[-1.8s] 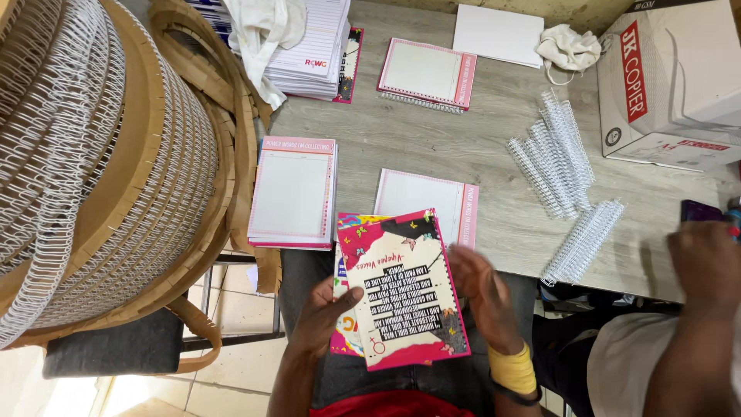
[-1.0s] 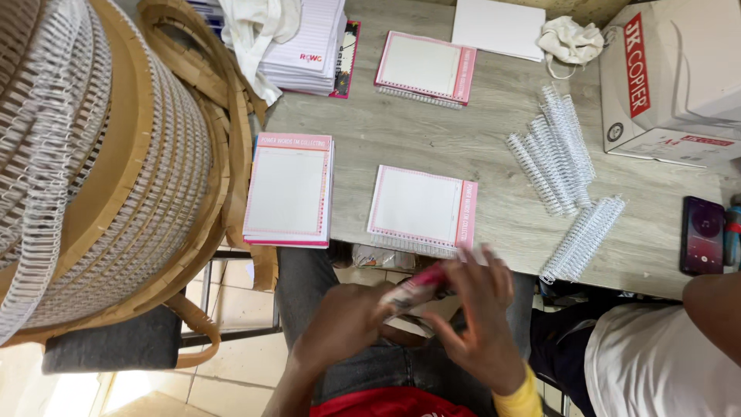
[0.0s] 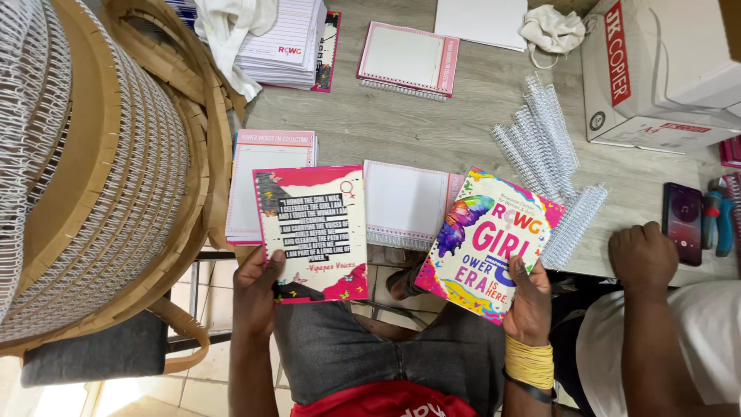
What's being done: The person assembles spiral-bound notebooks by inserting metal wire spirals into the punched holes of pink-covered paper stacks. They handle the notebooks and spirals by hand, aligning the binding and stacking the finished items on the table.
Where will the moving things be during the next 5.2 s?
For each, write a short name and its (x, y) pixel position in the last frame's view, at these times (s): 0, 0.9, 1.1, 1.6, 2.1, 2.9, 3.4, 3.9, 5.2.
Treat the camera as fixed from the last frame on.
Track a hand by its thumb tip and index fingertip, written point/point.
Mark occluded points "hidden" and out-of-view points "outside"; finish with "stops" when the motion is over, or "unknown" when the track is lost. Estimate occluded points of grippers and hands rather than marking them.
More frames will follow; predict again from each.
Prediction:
pink notebook cover with black quote text: (311, 234) (334, 255) (382, 243) (441, 240) (420, 207) (551, 240) (511, 252) (484, 232) hidden
pink-bordered page stack with wire spiral: (410, 204) (410, 204) (410, 204) (410, 204) (410, 204) (442, 213) (396, 219) (386, 222) (411, 200)
left hand: (282, 258)/(289, 250) (287, 280)/(300, 252) (328, 272)/(335, 252) (395, 257)/(404, 239) (389, 228)/(382, 216) (433, 267)/(442, 267) (428, 266)/(432, 266) (424, 271)/(420, 267) (425, 289)/(428, 267)
right hand: (518, 266)/(520, 247) (506, 262)/(508, 243) (496, 260)/(496, 242) (469, 260)/(472, 244) (445, 233)/(444, 217) (542, 277)/(564, 250) (525, 284)/(531, 265) (506, 255)/(505, 243) (481, 264)/(473, 245)

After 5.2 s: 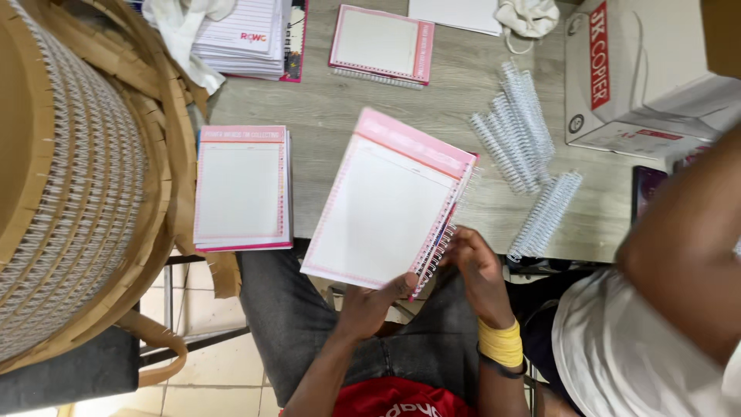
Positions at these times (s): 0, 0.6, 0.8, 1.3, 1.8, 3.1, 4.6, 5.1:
pink-bordered page stack with wire spiral: (388, 203) (386, 241) (383, 240) (383, 237) (407, 157) (376, 33) outside outside
left hand: (406, 287)/(409, 263) (378, 297)/(344, 276) (373, 295)/(360, 271) (370, 291)/(361, 279) (362, 285)/(375, 292) (354, 53)/(328, 62) (386, 229)/(386, 231) (377, 256)/(379, 255)
right hand: (461, 257)/(453, 237) (402, 285)/(398, 295) (398, 283)/(393, 293) (417, 271)/(414, 279) (425, 186)/(419, 170) (416, 63)/(423, 74) (410, 236)/(405, 233) (502, 224)/(521, 215)

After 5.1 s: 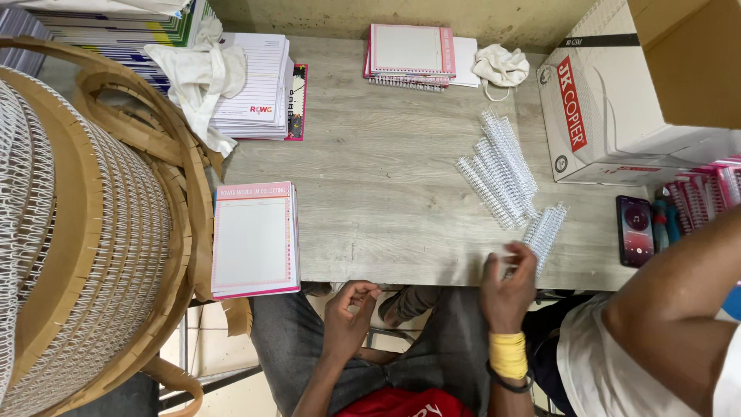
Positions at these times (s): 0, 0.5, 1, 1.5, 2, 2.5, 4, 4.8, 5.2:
bunch of white wire spirals: (541, 240) (558, 242) (460, 220) (420, 168) stops
pink-bordered punched page stack: (255, 237) (255, 237) (255, 237) (255, 237) (255, 237) (257, 237) (396, 290) (396, 266) (407, 245)
left hand: (378, 298)/(380, 297) (375, 302)/(377, 300) (385, 271)/(389, 269) (379, 261)/(382, 258) (275, 313)/(268, 308) (255, 295)/(215, 294) (403, 384)/(399, 353) (361, 276)/(356, 257) (384, 255)/(361, 227)
right hand: (495, 262)/(512, 253) (536, 258)/(577, 256) (456, 238)/(456, 199) (464, 208)/(483, 190) (322, 290)/(321, 274) (307, 302)/(309, 276) (416, 348)/(417, 342) (447, 279)/(441, 271) (447, 252)/(457, 226)

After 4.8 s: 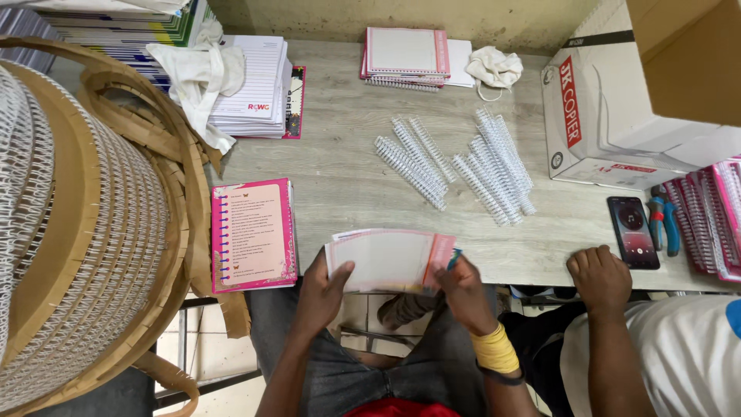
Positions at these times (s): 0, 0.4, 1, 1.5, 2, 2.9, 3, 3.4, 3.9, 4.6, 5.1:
pink-bordered punched page stack: (390, 261) (400, 239) (399, 239) (395, 236) (386, 250) (384, 250) (384, 251) (385, 251) (385, 251) (385, 255) (386, 286)
single white wire spiral: (432, 151) (432, 151) (432, 151) (432, 151) (434, 144) (384, 289) (380, 293) (386, 286) (407, 281) (311, 194) (311, 194)
left hand: (354, 269)/(350, 251) (376, 247)/(354, 220) (361, 245)/(362, 235) (357, 275)/(364, 274) (358, 293)/(361, 288) (357, 293)/(355, 291) (356, 294)/(356, 292) (357, 294)/(356, 298) (356, 294)/(349, 290) (357, 291)/(362, 296) (352, 308)/(350, 289)
right hand: (441, 275)/(435, 266) (439, 246)/(449, 220) (426, 253)/(426, 255) (438, 241)/(434, 239) (438, 163)/(446, 166) (382, 301)/(388, 297) (374, 307)/(380, 306) (372, 302)/(378, 297) (393, 305)/(408, 319) (350, 239)/(353, 227) (434, 288)/(422, 291)

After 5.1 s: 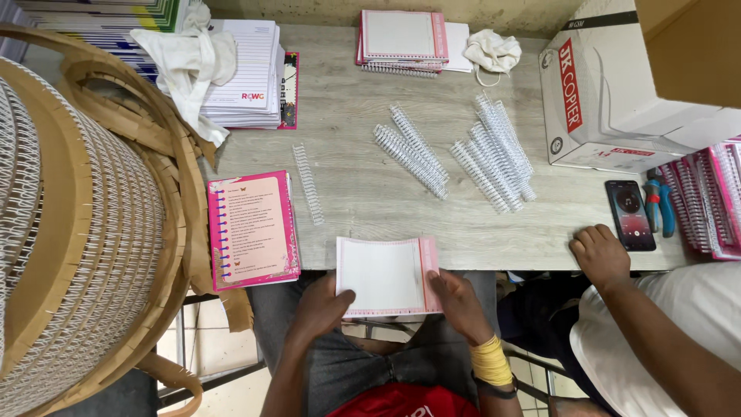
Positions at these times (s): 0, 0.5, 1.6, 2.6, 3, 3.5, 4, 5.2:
pink-bordered punched page stack: (388, 277) (390, 242) (409, 235) (409, 228) (399, 225) (410, 225) (407, 225) (387, 250)
left hand: (355, 300)/(351, 281) (369, 249)/(367, 237) (391, 245)/(378, 221) (386, 243)/(367, 207) (386, 236)/(375, 209) (379, 229)/(378, 215) (373, 231)/(372, 224) (366, 289)/(377, 289)
right hand: (436, 277)/(424, 280) (425, 258)/(416, 238) (432, 246)/(444, 218) (437, 240)/(451, 212) (440, 237)/(438, 227) (440, 235)/(443, 224) (439, 241)/(440, 246) (436, 230)/(442, 214)

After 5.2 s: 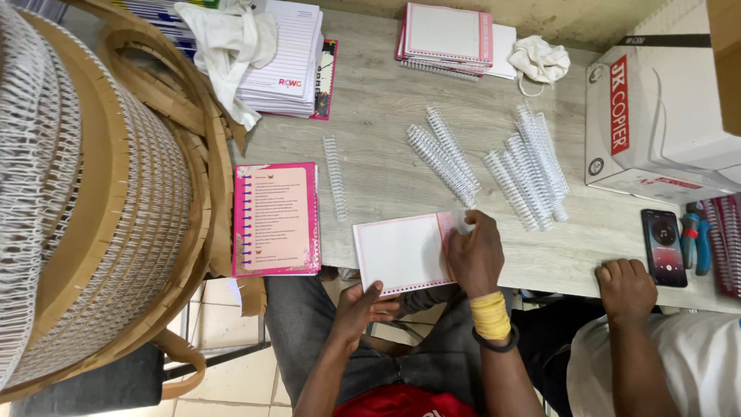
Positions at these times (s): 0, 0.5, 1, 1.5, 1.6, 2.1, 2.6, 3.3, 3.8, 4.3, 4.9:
single white wire spiral: (335, 178) (328, 175) (412, 305) (407, 311) (408, 308) (428, 297) (427, 285) (423, 287) (408, 290) stops
left hand: (382, 290)/(391, 291) (387, 282)/(392, 291) (385, 280)/(389, 287) (382, 283)/(387, 292) (381, 285)/(387, 286) (384, 291)/(389, 283) (386, 297)/(390, 292) (388, 294)/(384, 300) (379, 285)/(375, 293) (378, 288)/(375, 292) (374, 296)/(377, 298)
right hand: (460, 239)/(469, 223) (340, 202)/(356, 208) (394, 304)/(385, 295) (387, 304)/(385, 296) (388, 301)/(388, 298) (394, 303)/(402, 328) (398, 291)/(396, 299) (411, 285)/(410, 299) (447, 296)/(442, 298) (440, 299)/(436, 289) (442, 285)/(438, 304)

